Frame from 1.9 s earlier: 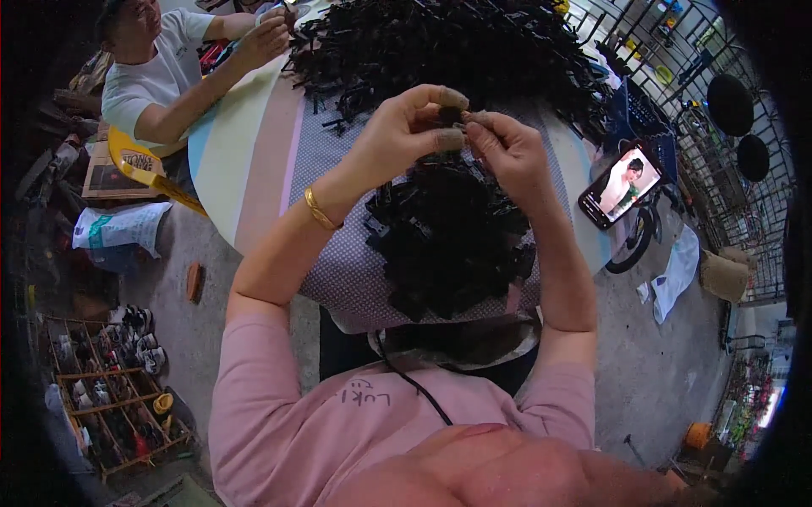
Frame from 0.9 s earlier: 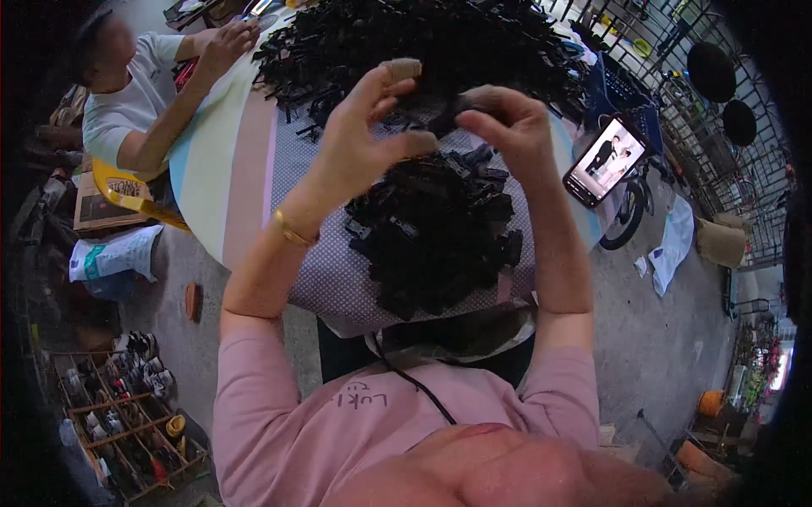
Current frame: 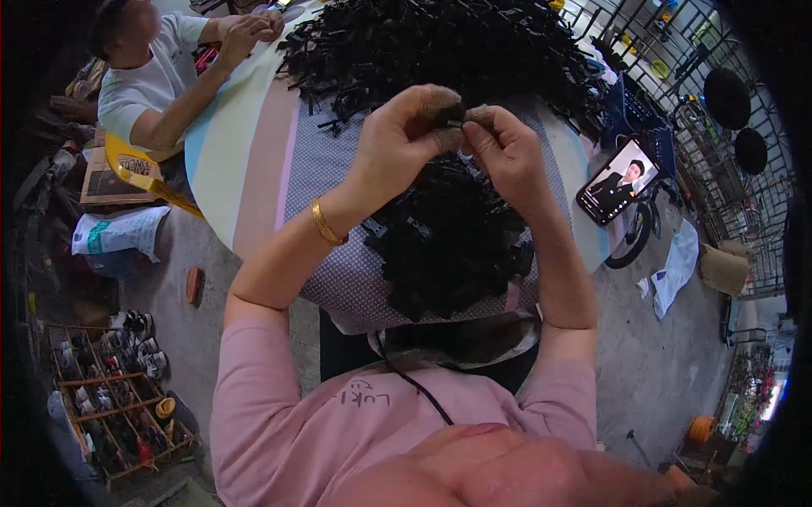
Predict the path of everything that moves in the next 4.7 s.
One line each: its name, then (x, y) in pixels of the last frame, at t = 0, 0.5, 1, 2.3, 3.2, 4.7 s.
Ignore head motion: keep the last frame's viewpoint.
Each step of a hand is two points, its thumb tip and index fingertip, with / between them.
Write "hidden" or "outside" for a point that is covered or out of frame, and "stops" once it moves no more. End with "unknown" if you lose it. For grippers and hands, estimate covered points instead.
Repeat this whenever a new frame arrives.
small black strap piece: hidden hidden hidden (457, 119) (450, 125) (439, 121)
left hand: (456, 131)/(451, 104) (450, 136)/(451, 110) (449, 169)/(460, 154) (457, 140)/(454, 104) (448, 134)/(450, 116) (456, 138)/(453, 113)
right hand: (467, 127)/(460, 127) (463, 127)/(456, 132) (459, 145)/(457, 127) (466, 124)/(473, 119) (460, 130)/(451, 136) (462, 130)/(450, 127)

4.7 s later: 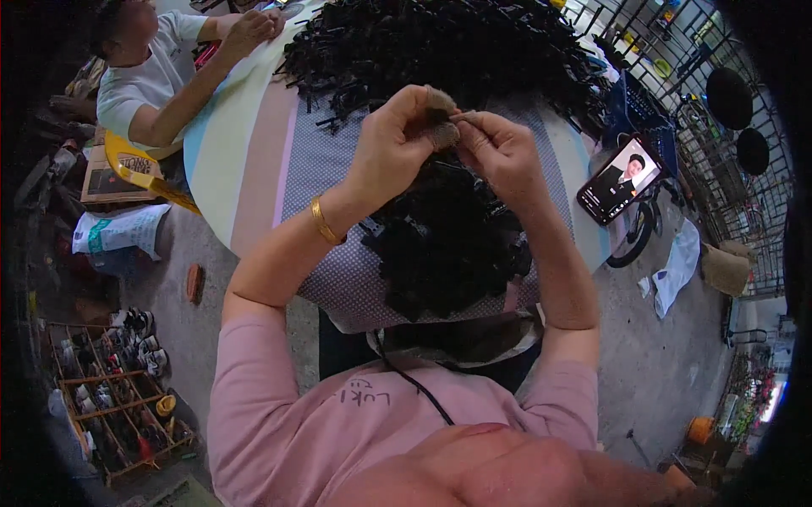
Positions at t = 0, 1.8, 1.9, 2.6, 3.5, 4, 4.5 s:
small black strap piece: hidden hidden hidden (450, 111) (442, 110) (447, 121) (471, 141)
left hand: (452, 135)/(449, 109) (435, 95)/(434, 86) (433, 96)/(430, 87) (452, 136)/(444, 79) (451, 128)/(456, 102) (457, 139)/(447, 82) (455, 155)/(469, 126)
right hand: (459, 127)/(447, 124) (485, 103)/(491, 86) (485, 99)/(491, 83) (472, 121)/(469, 113) (462, 121)/(450, 120) (467, 119)/(465, 109) (488, 136)/(477, 116)

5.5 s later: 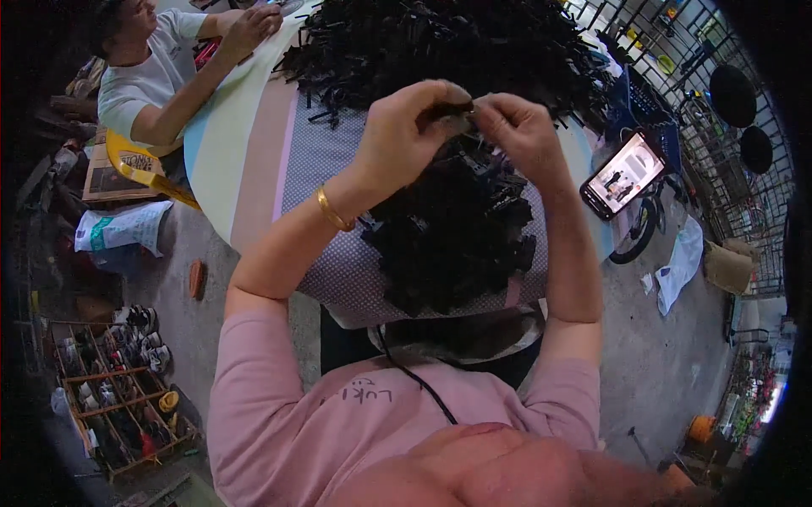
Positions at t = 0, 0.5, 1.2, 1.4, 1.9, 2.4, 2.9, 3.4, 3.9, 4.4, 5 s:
small black strap piece: (450, 109) (451, 142) hidden hidden hidden hidden hidden hidden hidden hidden hidden
small black strap piece: hidden hidden (445, 127) (450, 114) (457, 111) (443, 104) (441, 109) (449, 127) (473, 136) (459, 106) (455, 110)
left hand: (456, 125)/(454, 96) (471, 167)/(476, 143) (443, 110)/(458, 105) (444, 104)/(454, 90) (449, 122)/(452, 87) (454, 126)/(448, 92) (455, 124)/(453, 102) (472, 148)/(471, 92) (458, 151)/(469, 126) (458, 120)/(445, 105) (456, 127)/(458, 101)
right hand: (477, 111)/(472, 115) (468, 125)/(483, 119) (465, 132)/(459, 108) (477, 120)/(470, 96) (473, 125)/(475, 111) (470, 110)/(462, 110) (462, 115)/(450, 116) (457, 140)/(461, 121) (485, 126)/(474, 115) (474, 117)/(467, 111) (470, 120)/(464, 124)

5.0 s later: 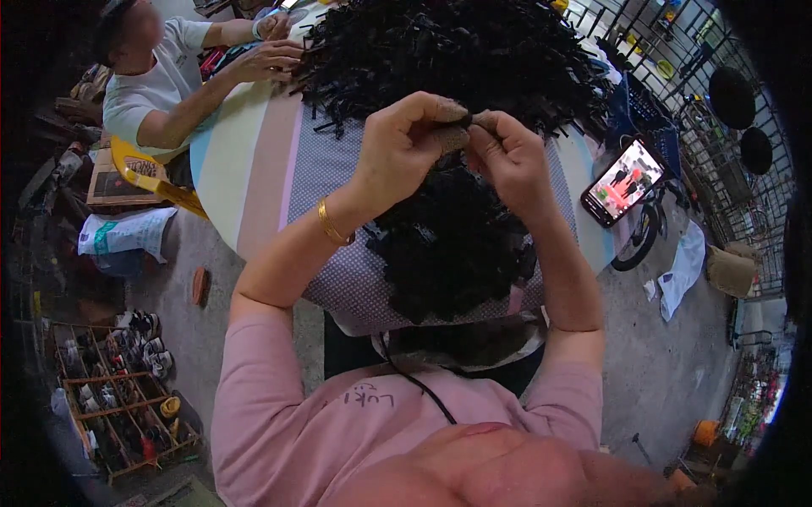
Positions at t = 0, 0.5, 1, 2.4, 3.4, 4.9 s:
small black strap piece: (455, 122) (458, 164) hidden hidden hidden hidden
small black strap piece: hidden hidden hidden (443, 123) (464, 116) hidden
left hand: (456, 138)/(458, 112) (471, 181)/(477, 150) (456, 146)/(484, 102) (457, 138)/(459, 107) (458, 131)/(456, 121) (459, 131)/(446, 83)
right hand: (470, 131)/(464, 135) (516, 144)/(508, 125) (472, 124)/(473, 129) (464, 129)/(457, 132) (489, 119)/(478, 117) (496, 114)/(504, 105)

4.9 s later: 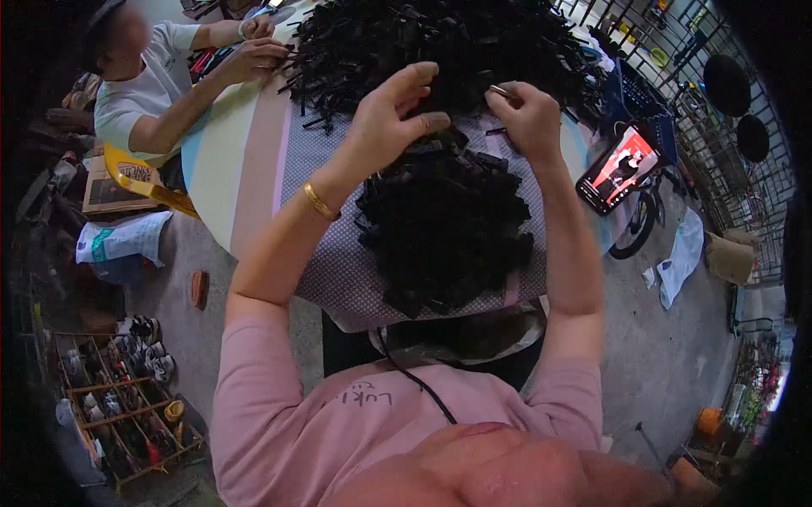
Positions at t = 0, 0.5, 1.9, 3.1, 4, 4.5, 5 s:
small black strap piece: hidden (436, 93) (443, 109) (433, 115) hidden hidden hidden
small black strap piece: hidden hidden hidden hidden (480, 94) (438, 130) (441, 108)
left hand: (448, 122)/(434, 73) (447, 114)/(435, 74) (427, 103)/(440, 78) (446, 125)/(439, 104) (456, 174)/(468, 138) (427, 109)/(452, 103) (443, 120)/(436, 87)
right hand: (487, 103)/(495, 94) (464, 105)/(455, 106) (466, 140)/(461, 128) (454, 118)/(440, 118) (492, 109)/(490, 86) (451, 132)/(446, 117) (459, 112)/(452, 110)

